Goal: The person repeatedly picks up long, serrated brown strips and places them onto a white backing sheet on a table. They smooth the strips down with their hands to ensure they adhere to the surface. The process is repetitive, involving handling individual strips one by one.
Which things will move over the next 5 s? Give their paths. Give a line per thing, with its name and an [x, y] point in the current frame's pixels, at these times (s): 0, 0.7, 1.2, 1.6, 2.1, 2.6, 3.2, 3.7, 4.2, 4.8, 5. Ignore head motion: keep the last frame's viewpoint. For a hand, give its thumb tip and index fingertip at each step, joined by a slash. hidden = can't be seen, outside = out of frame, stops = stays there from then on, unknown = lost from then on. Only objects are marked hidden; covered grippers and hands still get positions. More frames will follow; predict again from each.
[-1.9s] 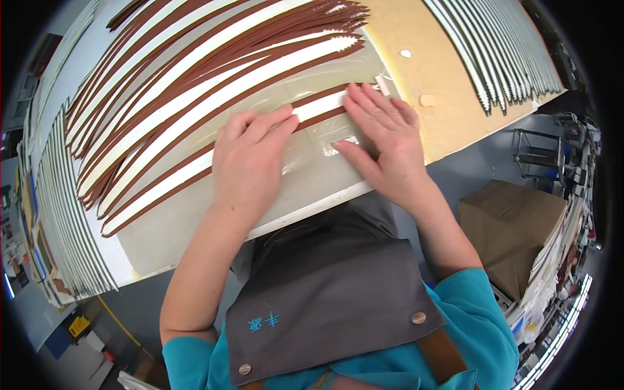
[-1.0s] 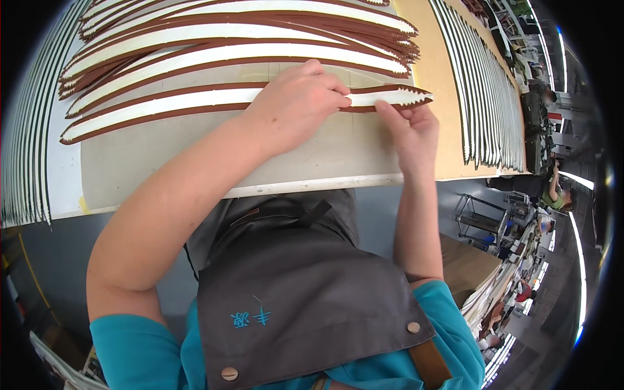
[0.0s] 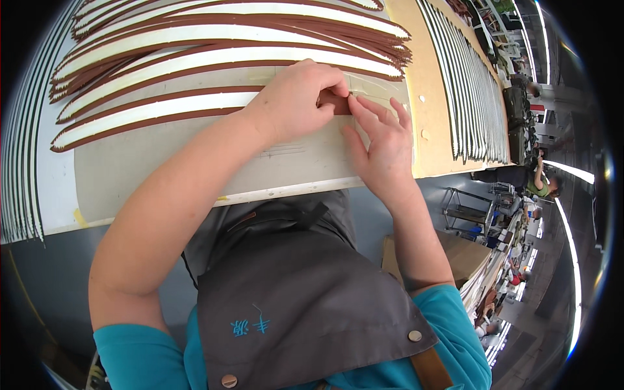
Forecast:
brown strip with white lining: [219, 100] [212, 101] [215, 102] [206, 103] [209, 103] [186, 107] [186, 104] [197, 109] [202, 104] [185, 108] [185, 108]
left hand: [329, 107]/[337, 94] [329, 87]/[332, 84] [319, 98]/[327, 86] [293, 110]/[306, 98] [281, 118]/[302, 102] [261, 132]/[281, 109] [283, 100]/[285, 82] [274, 113]/[295, 89] [268, 114]/[291, 90] [256, 136]/[271, 107] [263, 139]/[273, 103]
right hand: [350, 129]/[351, 99] [342, 114]/[343, 97] [344, 116]/[342, 102] [342, 118]/[340, 103] [316, 139]/[313, 106] [345, 134]/[340, 104] [337, 103]/[343, 85] [340, 129]/[341, 111] stops

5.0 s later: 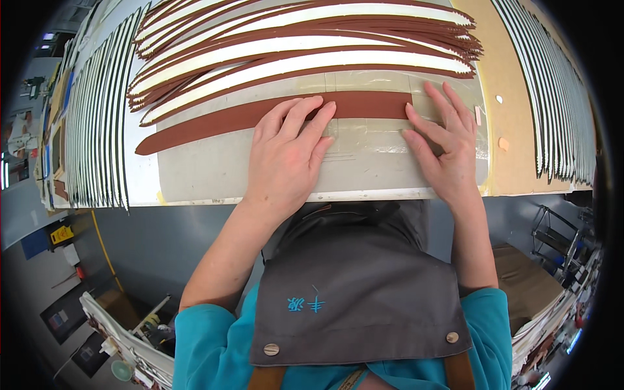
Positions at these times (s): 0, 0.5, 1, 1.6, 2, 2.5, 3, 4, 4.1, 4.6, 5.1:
brown strip with white lining: [250, 115] [319, 103] [254, 112] [251, 112] [251, 112] [253, 110] [252, 109] [247, 111] [249, 109] [405, 115] [279, 84]
small orange chalk piece: [504, 143] [504, 143] [502, 123] [338, 87] [341, 85] [348, 89] [344, 112] [504, 119] [504, 120] [503, 126] [503, 126]
left hand: [325, 142]/[332, 107] [318, 134]/[327, 105] [330, 138]/[336, 105] [338, 136]/[337, 105] [340, 136]/[337, 105] [337, 135]/[337, 105] [330, 131]/[334, 105] [322, 115]/[325, 86] [325, 112]/[325, 87] [518, 92]/[496, 57] [214, 107]/[228, 76]
right hand: [408, 134]/[407, 112] [511, 143]/[519, 135] [505, 125]/[511, 125] [348, 75]/[358, 76] [353, 75]/[362, 79] [363, 78]/[372, 77] [356, 104]/[364, 102] [505, 117]/[508, 113] [478, 114]/[479, 106] [415, 162]/[429, 87] [409, 112]/[404, 67]

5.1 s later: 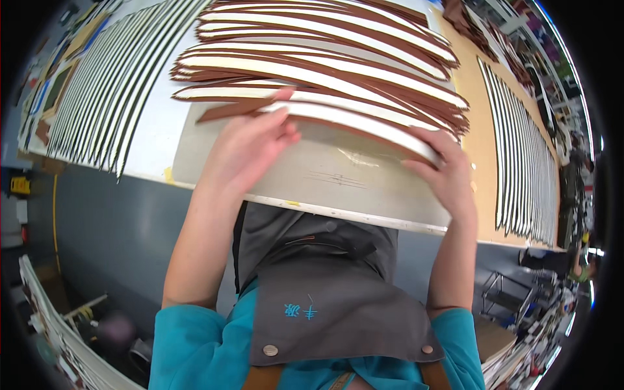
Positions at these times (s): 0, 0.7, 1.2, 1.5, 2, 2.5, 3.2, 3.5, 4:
brown strip with white lining: [327, 114] [367, 152] [367, 148] [369, 149] [325, 139] [333, 142] [327, 140] [326, 140] [303, 130]
left hand: [278, 108]/[290, 90] [347, 177]/[361, 151] [336, 158]/[345, 142] [336, 159]/[345, 143] [368, 166]/[386, 156] [383, 168]/[402, 160] [388, 166]/[406, 163] [395, 165]/[408, 155] [382, 154]/[384, 143]
right hand: [408, 165]/[415, 130] [425, 202]/[438, 181] [417, 199]/[437, 175] [418, 197]/[439, 175] [424, 195]/[439, 177] [437, 183]/[451, 164] [422, 165]/[422, 160] [417, 164]/[415, 159] [414, 168]/[412, 155]

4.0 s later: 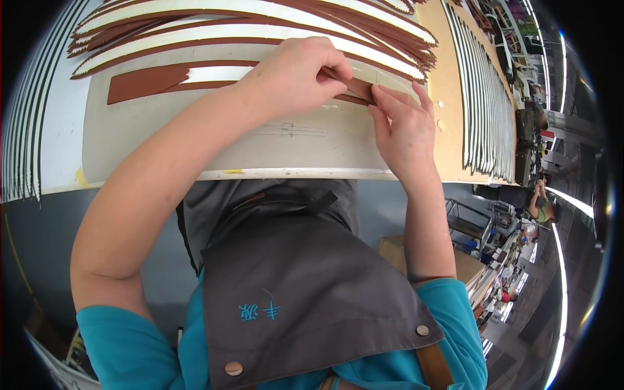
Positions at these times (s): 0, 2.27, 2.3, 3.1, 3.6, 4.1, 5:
left hand: [337, 92]/[339, 79] [309, 89]/[315, 80] [308, 92]/[315, 81] [306, 106]/[317, 85] [300, 100]/[314, 81] [299, 99]/[316, 80] [296, 112]/[314, 85]
right hand: [376, 107]/[372, 92] [359, 105]/[362, 93] [357, 110]/[359, 96] [354, 125]/[366, 102] [356, 125]/[366, 103] [354, 123]/[366, 99] [337, 134]/[348, 92]

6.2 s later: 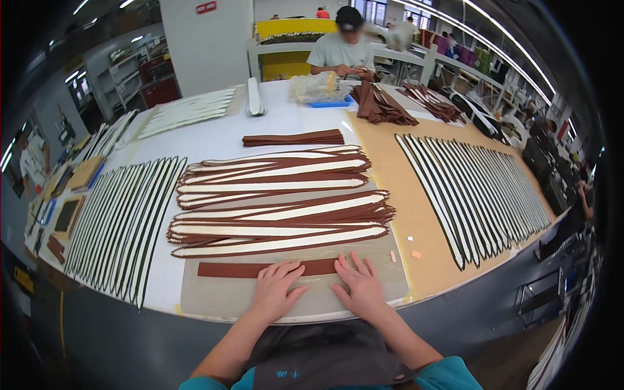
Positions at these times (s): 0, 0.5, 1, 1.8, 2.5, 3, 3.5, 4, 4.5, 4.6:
small orange chalk piece: [416, 254] [416, 254] [416, 254] [416, 254] [416, 254] [416, 254] [420, 251] [328, 257] [303, 258] [303, 259]
left hand: [305, 289]/[301, 269] [292, 286]/[292, 267] [291, 287]/[292, 267] [299, 286]/[301, 268] [294, 284]/[298, 268] [298, 283]/[300, 269] [300, 282]/[301, 269] [302, 283]/[302, 270] stops
right hand: [332, 288]/[336, 263] [323, 287]/[331, 262] [321, 288]/[330, 262] [337, 290]/[344, 263] [338, 290]/[343, 264] [417, 258]/[424, 243] [427, 254]/[431, 250] [348, 255]/[343, 245] [317, 252]/[320, 253] [317, 254]/[321, 253]

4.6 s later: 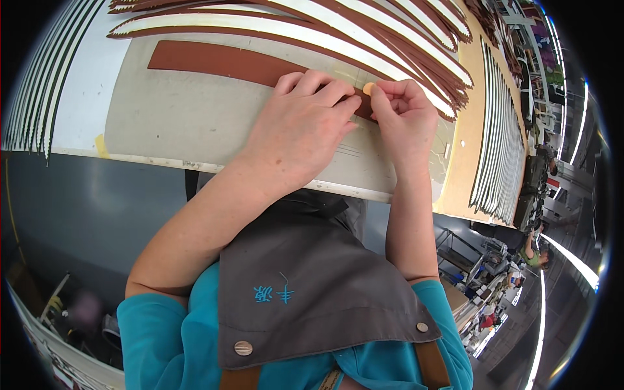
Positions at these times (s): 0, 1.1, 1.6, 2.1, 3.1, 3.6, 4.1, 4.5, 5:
brown strip with white lining: [269, 69] [270, 68] [269, 69] [269, 69] [273, 70] [265, 68] [304, 82] [298, 82] [272, 68]
small orange chalk piece: [369, 89] [372, 106] [363, 112] [380, 107] [448, 129] [456, 154] [460, 173] stops
left hand: [348, 125]/[356, 101] [346, 120]/[356, 100] [342, 118]/[354, 101] [342, 118]/[354, 100] [344, 120]/[357, 100] [331, 114]/[346, 94] [318, 123]/[337, 100] [324, 126]/[338, 99] [336, 123]/[347, 101]
right hand: [372, 88]/[375, 89] [375, 105]/[380, 107] [365, 112]/[370, 115] [383, 105]/[386, 107] [449, 127]/[450, 126] [430, 152]/[437, 139] [380, 164]/[397, 130] [389, 150]/[400, 126] [393, 127]/[407, 113]

